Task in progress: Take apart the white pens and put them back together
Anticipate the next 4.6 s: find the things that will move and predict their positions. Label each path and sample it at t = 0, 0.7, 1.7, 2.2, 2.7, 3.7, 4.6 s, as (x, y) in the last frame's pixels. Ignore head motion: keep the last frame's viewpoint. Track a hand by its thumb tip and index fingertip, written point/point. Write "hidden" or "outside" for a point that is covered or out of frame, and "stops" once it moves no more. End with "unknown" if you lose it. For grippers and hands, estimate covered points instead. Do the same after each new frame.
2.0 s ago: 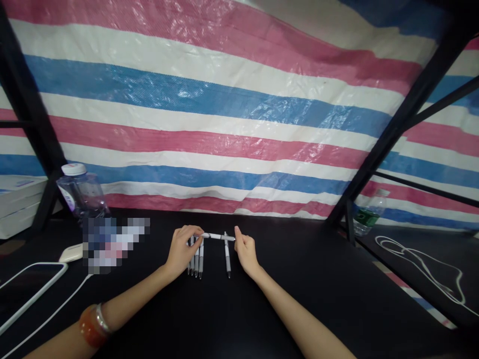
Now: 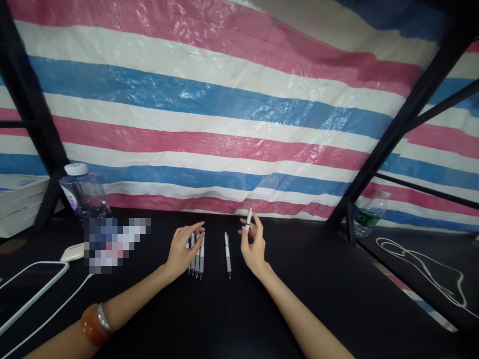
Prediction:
white pen with grey grip: (249, 220) (250, 237) (248, 241) (245, 248) (235, 247) (219, 254) (222, 255)
left hand: (202, 234)/(204, 223) (203, 235)/(206, 229) (204, 237)/(208, 233) (204, 237)/(208, 233) (220, 269)/(225, 248) (222, 277)/(225, 266) (222, 277)/(230, 259)
right hand: (245, 231)/(253, 214) (248, 226)/(257, 212) (249, 224)/(252, 216) (247, 224)/(247, 222) (239, 226)/(242, 220) (231, 239)/(230, 231) (227, 242)/(228, 236)

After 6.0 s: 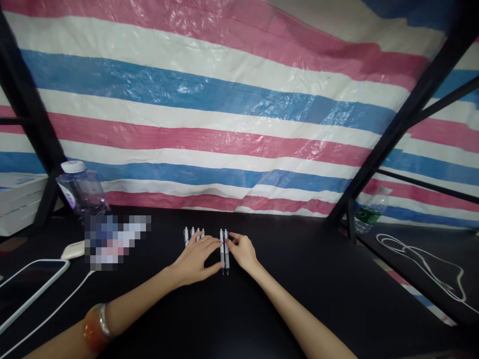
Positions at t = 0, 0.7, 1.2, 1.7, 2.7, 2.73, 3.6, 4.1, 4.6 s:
white pen with grey grip: (202, 250) (203, 252) (203, 251) (196, 227) (208, 229) (210, 229) (214, 232) stops
left hand: (221, 263)/(224, 247) (209, 243)/(201, 242) (208, 243)/(203, 245) (199, 225)/(195, 226) (205, 229)/(206, 227) (204, 228)/(205, 226) (197, 223)/(194, 238) stops
right hand: (227, 239)/(228, 233) (227, 240)/(228, 234) (229, 236)/(228, 233) (235, 230)/(230, 229) (231, 235)/(223, 227) (232, 235)/(223, 226) (231, 235)/(227, 231) (229, 237)/(225, 235) (228, 237)/(220, 232)

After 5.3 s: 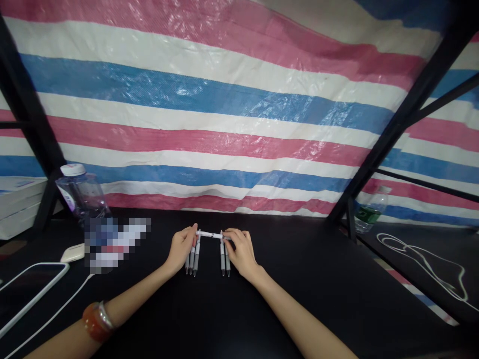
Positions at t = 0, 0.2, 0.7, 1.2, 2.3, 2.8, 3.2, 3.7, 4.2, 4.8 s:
white pen with grey grip: (214, 235) (215, 237) (219, 234) (210, 232) (198, 220) (200, 222) (202, 227) stops
left hand: (197, 225)/(193, 247) (199, 227)/(196, 250) (209, 236)/(209, 232) (196, 225)/(194, 244) (189, 220)/(191, 230) (188, 221)/(188, 237) (189, 223)/(186, 241) stops
right hand: (227, 239)/(222, 236) (232, 239)/(226, 239) (237, 236)/(232, 236) (237, 236)/(233, 235) (243, 227)/(243, 225) (237, 231)/(241, 226) (244, 224)/(238, 226) (234, 230)/(234, 226) stops

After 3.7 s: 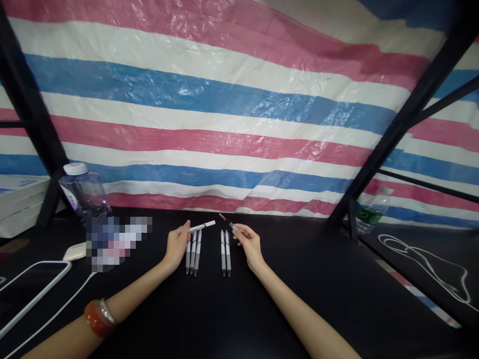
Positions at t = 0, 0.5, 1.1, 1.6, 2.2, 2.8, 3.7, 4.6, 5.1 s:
white pen with grey grip: (203, 226) (202, 227) (203, 226) (211, 230) stops
left hand: (190, 221)/(186, 240) (189, 222)/(186, 239) (190, 222)/(186, 240) (192, 222)/(188, 238) (194, 222)/(195, 228) stops
right hand: (235, 230)/(235, 226) (235, 231)/(235, 226) (236, 232)/(235, 227) (230, 235)/(228, 230) (226, 239)/(224, 236) (227, 238)/(225, 235) (227, 236)/(224, 240) (232, 233)/(231, 243) (231, 233)/(232, 245)

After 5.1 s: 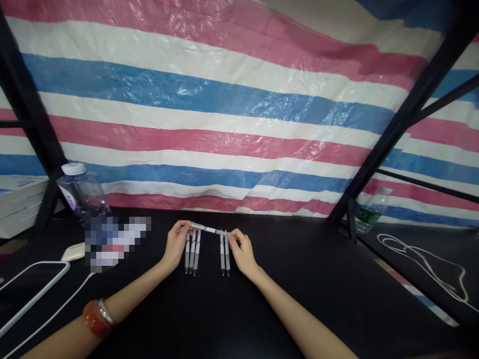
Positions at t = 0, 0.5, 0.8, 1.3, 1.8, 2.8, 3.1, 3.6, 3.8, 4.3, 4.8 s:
white pen with grey grip: (211, 230) (211, 231) (212, 230) (212, 228) (219, 232) (252, 221) (256, 233) (251, 237) stops
left hand: (191, 222)/(192, 226) (192, 223)/(193, 225) (192, 222)/(192, 225) (192, 222)/(192, 225) (204, 236)/(205, 236) (197, 228)/(200, 226) (196, 227)/(197, 226) (197, 230)/(198, 231) stops
right hand: (229, 233)/(231, 245) (232, 232)/(232, 252) (231, 233)/(232, 246) (233, 232)/(230, 235) (232, 235)/(228, 222) (246, 225)/(271, 210) (255, 220)/(265, 211) (248, 220)/(246, 219) stops

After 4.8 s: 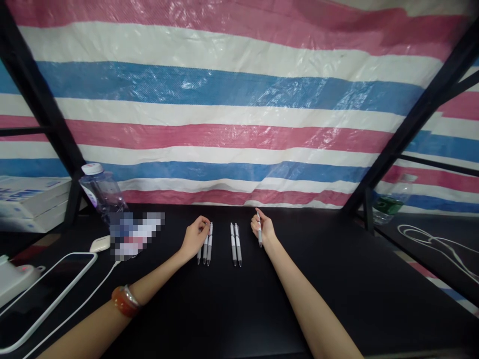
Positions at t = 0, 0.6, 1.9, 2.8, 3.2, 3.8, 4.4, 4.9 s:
white pen with grey grip: (260, 228) (259, 229) (233, 236) (226, 241) stops
left hand: (209, 225)/(210, 226) (209, 226)/(211, 226) (234, 262)/(239, 248) (234, 264)/(233, 252) (233, 269)/(234, 246) (232, 267)/(233, 242) (233, 268)/(236, 242) (218, 233)/(215, 227)
right hand: (257, 210)/(258, 211) (257, 211)/(259, 213) (233, 210)/(232, 212) (236, 221)/(231, 218) (238, 224)/(236, 222) (236, 224)/(234, 223) (237, 223)/(234, 222) (239, 223)/(236, 221)

